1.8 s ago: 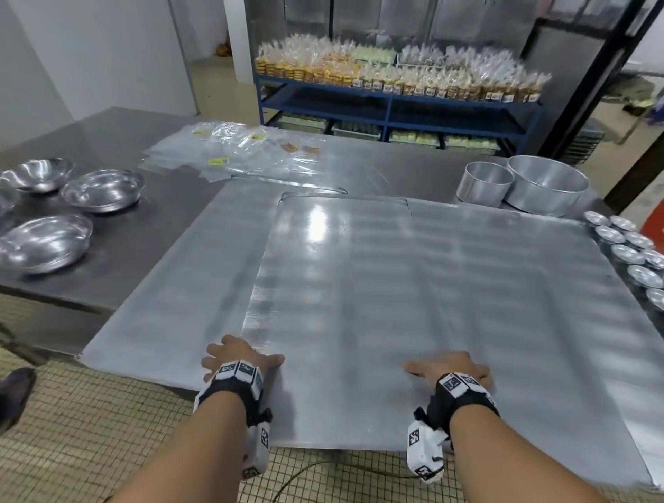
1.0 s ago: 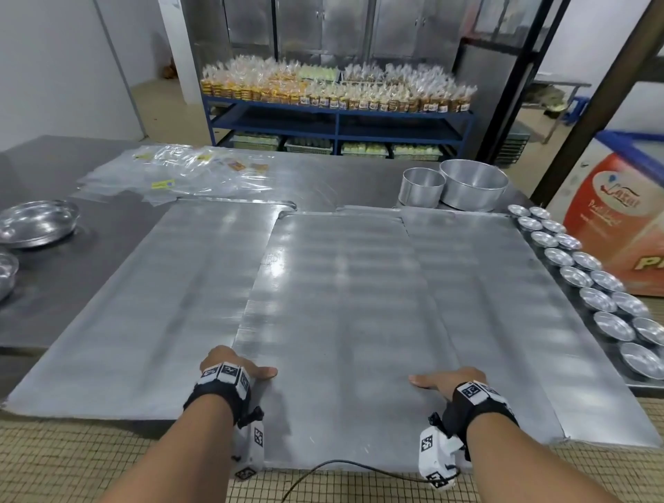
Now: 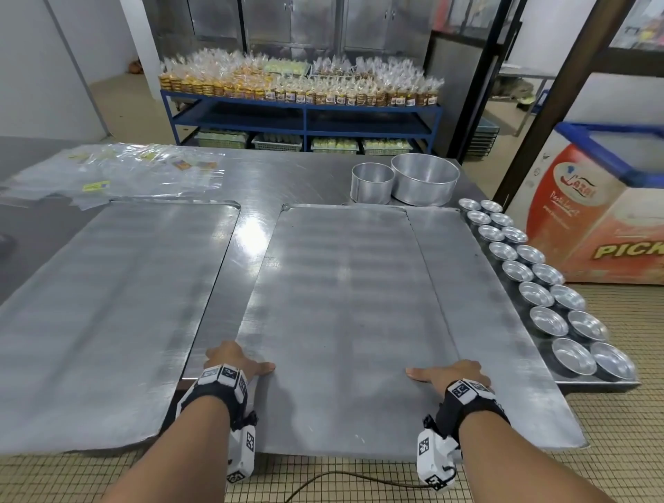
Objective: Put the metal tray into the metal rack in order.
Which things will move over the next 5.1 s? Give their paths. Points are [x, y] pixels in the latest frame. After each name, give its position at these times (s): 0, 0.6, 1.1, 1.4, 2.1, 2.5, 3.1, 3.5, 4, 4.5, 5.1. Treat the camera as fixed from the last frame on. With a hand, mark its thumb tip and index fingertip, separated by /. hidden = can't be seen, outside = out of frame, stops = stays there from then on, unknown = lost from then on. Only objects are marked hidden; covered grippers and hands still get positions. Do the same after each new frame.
flat metal tray: [348, 309] [349, 307] [337, 318] [310, 328] [291, 336] [247, 347] [248, 449] outside outside outside outside
left hand: [276, 362]/[231, 355] [279, 343]/[232, 357] [266, 361]/[238, 361] [232, 350]/[210, 352] [199, 363]/[178, 369] [156, 348]/[142, 352] [172, 380]/[167, 371] outside/[202, 502] outside outside outside
right hand: [406, 372]/[468, 375] [409, 357]/[458, 364] [411, 377]/[448, 389] [381, 393]/[414, 406] [354, 417]/[403, 442] [300, 447]/[341, 487] outside unknown

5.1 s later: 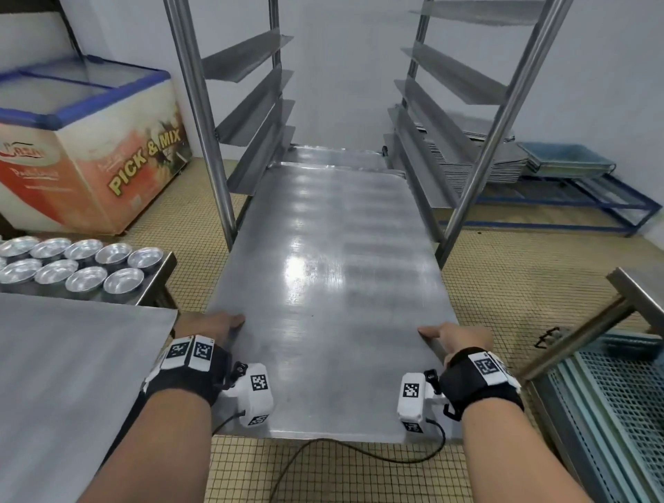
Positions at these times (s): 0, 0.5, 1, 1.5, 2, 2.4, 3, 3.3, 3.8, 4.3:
flat metal tray: [335, 275] [341, 221] [347, 196] [345, 196] [345, 195] [348, 177] [353, 160] [353, 158] [341, 162] [320, 183]
left hand: [246, 315]/[215, 327] [259, 267]/[245, 277] [271, 235]/[246, 241] [297, 248]/[273, 248] [300, 305]/[293, 254] [296, 280]/[295, 234] [299, 251]/[299, 211] [295, 241]/[299, 205] [284, 265]/[290, 226] [138, 382]/[124, 364]
right hand: [418, 330]/[450, 339] [406, 273]/[431, 282] [407, 245]/[433, 252] [409, 245]/[426, 245] [397, 303]/[393, 260] [396, 277]/[389, 241] [391, 244]/[383, 218] [389, 239]/[382, 215] [375, 252]/[381, 223] [243, 313]/[239, 302]

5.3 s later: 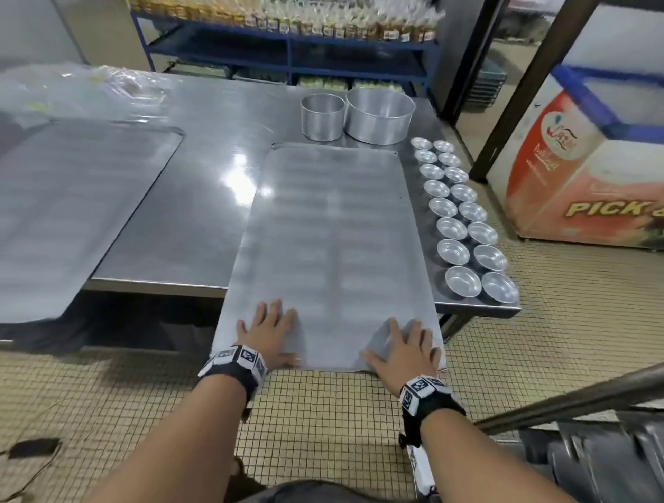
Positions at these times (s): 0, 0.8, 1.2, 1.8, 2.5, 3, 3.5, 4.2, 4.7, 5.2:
flat metal tray: [332, 244] [321, 257] [249, 251] [136, 260] [76, 229] [41, 217] [56, 218] [63, 219] [69, 235] [77, 242]
left hand: [300, 360]/[293, 308] [243, 338]/[205, 345] [145, 335]/[103, 342] outside outside outside outside outside outside outside
right hand: [365, 349]/[393, 316] [372, 339]/[412, 346] [291, 333]/[326, 336] [170, 319]/[233, 313] [84, 270]/[146, 270] [16, 273]/[67, 274] [1, 270]/[79, 279] [27, 275]/[100, 274] [31, 285]/[86, 296] [63, 285]/[93, 297]

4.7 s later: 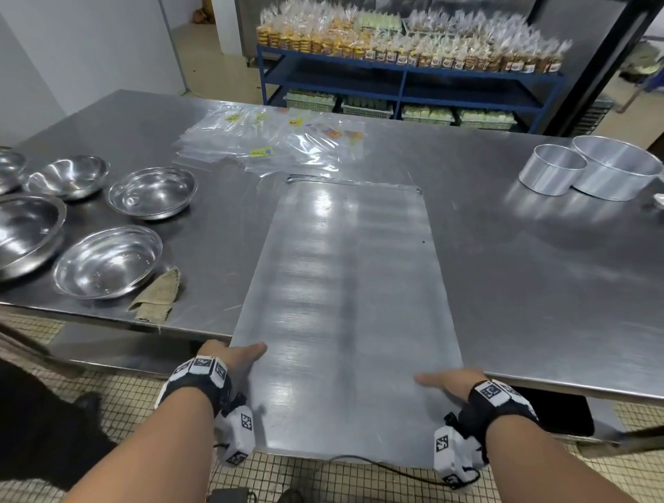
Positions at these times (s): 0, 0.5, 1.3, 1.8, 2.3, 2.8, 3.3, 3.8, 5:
flat metal tray: [351, 299] [347, 304] [398, 350] [463, 371] [578, 444] outside hidden hidden hidden
left hand: [268, 349]/[240, 362] [261, 348]/[244, 354] [294, 385]/[273, 385] [352, 362]/[335, 362] [423, 316]/[424, 313] [614, 456]/[587, 437] outside outside outside
right hand: [414, 378]/[448, 388] [428, 375]/[445, 386] [495, 435]/[504, 451] [560, 489]/outside outside outside unknown

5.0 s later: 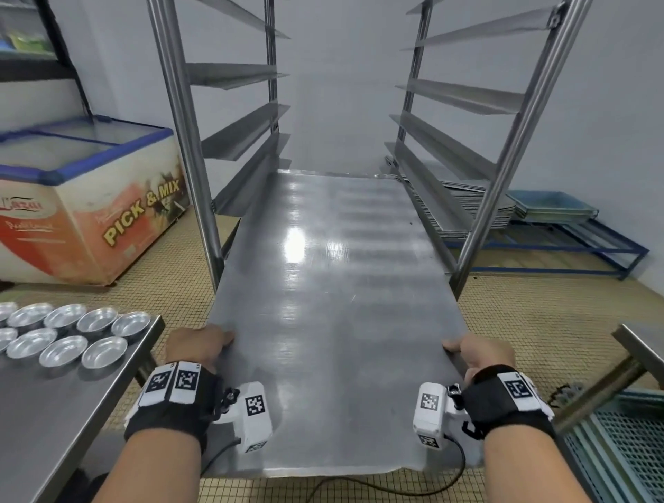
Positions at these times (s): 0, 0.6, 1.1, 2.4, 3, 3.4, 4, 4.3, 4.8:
flat metal tray: [337, 296] [340, 260] [344, 253] [343, 224] [342, 212] [339, 208] stops
tall metal tray rack: [340, 166] [340, 166] [340, 166] [340, 166] [340, 166] [340, 166] [356, 175] [353, 155] [355, 127]
left hand: [228, 335]/[208, 339] [248, 278]/[236, 282] [334, 269]/[298, 269] [311, 300]/[307, 279] [315, 271]/[309, 252] [311, 264]/[309, 244] [233, 201]/[220, 184] [201, 128]/[191, 137] [192, 114]/[182, 138]
right hand: [433, 348]/[450, 351] [436, 290]/[444, 290] [426, 273]/[432, 273] [402, 300]/[394, 275] [394, 272]/[386, 255] [389, 269]/[385, 250] [457, 206]/[467, 199] [499, 139]/[529, 134] [498, 134]/[508, 142]

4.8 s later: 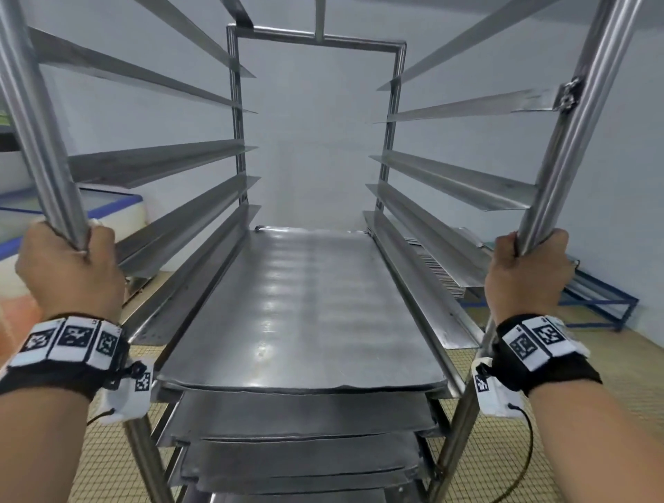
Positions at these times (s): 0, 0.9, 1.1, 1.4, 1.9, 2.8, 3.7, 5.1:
tall metal tray rack: [311, 264] [325, 216] [326, 212] [327, 200] [326, 188] [335, 175] [318, 166] [275, 158]
left hand: [76, 220]/[70, 248] [206, 181]/[198, 192] [220, 178]/[212, 187] [237, 171]/[228, 177] [253, 164]/[245, 169] [281, 157]/[276, 161] [271, 151]/[268, 154] [231, 145]/[228, 148]
right hand: [519, 233]/[533, 241] [440, 191]/[449, 195] [433, 185]/[442, 189] [418, 180]/[426, 182] [401, 172]/[407, 174] [391, 162]/[396, 164] [361, 156]/[364, 156] [313, 150]/[317, 151]

